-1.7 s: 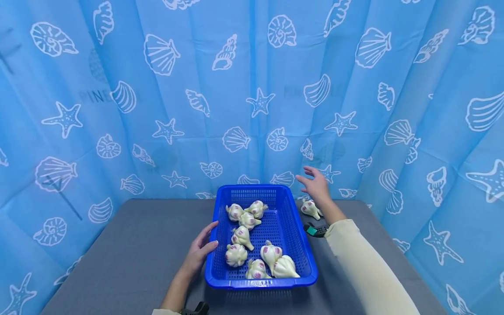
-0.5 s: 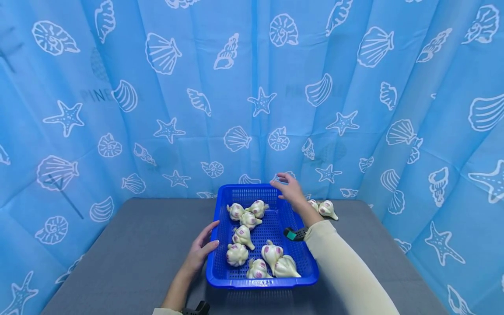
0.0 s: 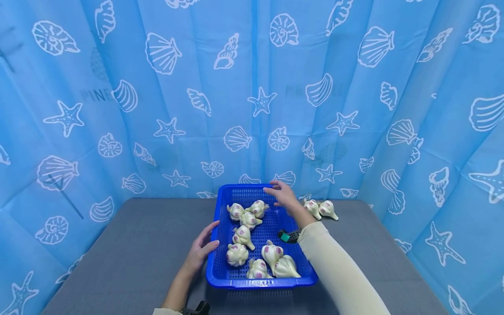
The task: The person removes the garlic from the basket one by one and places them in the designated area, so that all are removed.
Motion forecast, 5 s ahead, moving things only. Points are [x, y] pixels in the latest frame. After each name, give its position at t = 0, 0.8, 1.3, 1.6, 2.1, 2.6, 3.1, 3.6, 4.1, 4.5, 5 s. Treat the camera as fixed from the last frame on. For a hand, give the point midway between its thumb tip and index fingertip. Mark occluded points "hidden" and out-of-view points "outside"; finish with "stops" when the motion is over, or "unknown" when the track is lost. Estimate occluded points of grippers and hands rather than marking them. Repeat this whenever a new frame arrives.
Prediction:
white garlic bulb with purple spots: [257, 208] [257, 208] [257, 207] [257, 208] [261, 213] [267, 216] [267, 216] [269, 209] [273, 205] [280, 201] [293, 193]
right hand: [272, 186] [263, 197] [258, 206] [258, 209] [265, 214] [269, 215] [269, 214] [270, 206] [275, 202] [282, 198] [296, 191]

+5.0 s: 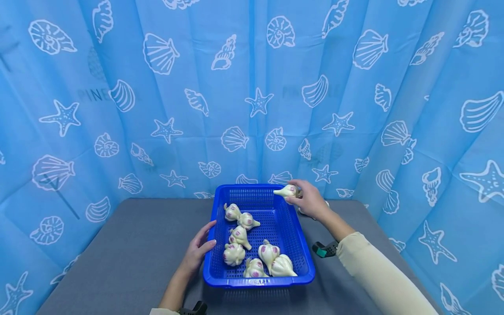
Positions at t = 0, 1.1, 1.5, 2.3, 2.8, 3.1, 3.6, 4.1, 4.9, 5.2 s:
white garlic bulb with purple spots: [290, 192] [324, 190] [334, 195] [347, 209] [345, 212] [341, 210] stops
right hand: [292, 191] [327, 188] [338, 193] [351, 207] [350, 211] [347, 211] [347, 210] [353, 206] [344, 193] [334, 187]

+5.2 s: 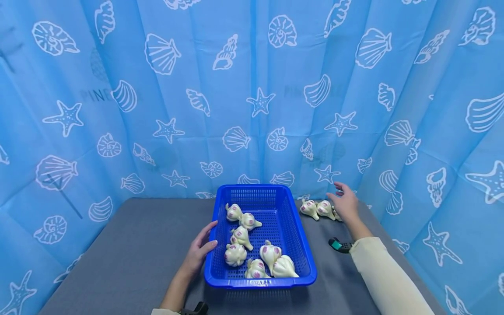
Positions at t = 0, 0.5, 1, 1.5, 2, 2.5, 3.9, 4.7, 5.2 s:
white garlic bulb with purple spots: [248, 221] [248, 221] [248, 221] [248, 221] [248, 221] [248, 221] [247, 220] [253, 216] [258, 211]
right hand: [337, 188] [315, 181] [294, 181] [281, 184] [272, 188] [263, 196] [248, 219] [256, 214] [262, 208]

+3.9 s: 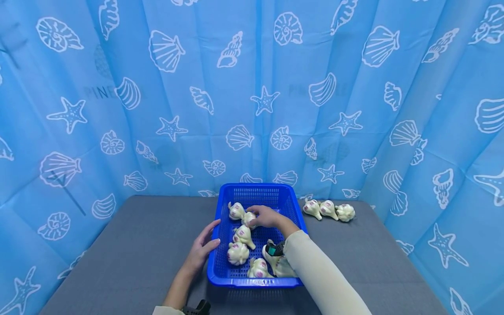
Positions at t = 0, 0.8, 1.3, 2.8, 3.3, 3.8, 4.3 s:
white garlic bulb with purple spots: [250, 219] [256, 216] [262, 210] [300, 191] [310, 202] [314, 212] [316, 220]
right hand: [251, 218] [259, 213] [265, 207] [305, 190] [316, 199] [321, 210] [322, 217]

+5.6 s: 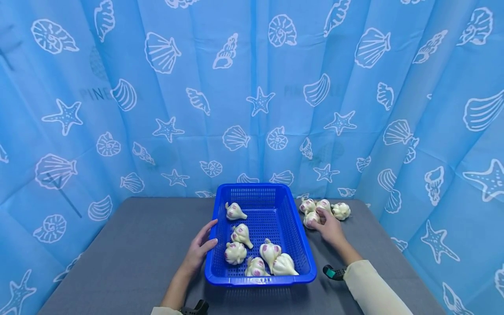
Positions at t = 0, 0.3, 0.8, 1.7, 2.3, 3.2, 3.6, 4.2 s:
right hand: [318, 215] [319, 210] [315, 199] [289, 183] [270, 187] [250, 205] [244, 215] [240, 226]

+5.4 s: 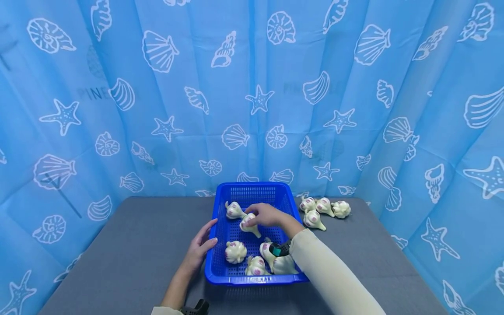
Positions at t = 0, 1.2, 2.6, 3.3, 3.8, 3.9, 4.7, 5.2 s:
white garlic bulb with purple spots: [249, 223] [274, 195] [323, 192] [339, 209] [340, 219] [340, 219] [335, 220] [334, 221]
right hand: [249, 219] [276, 192] [327, 189] [346, 208] [346, 218] stops

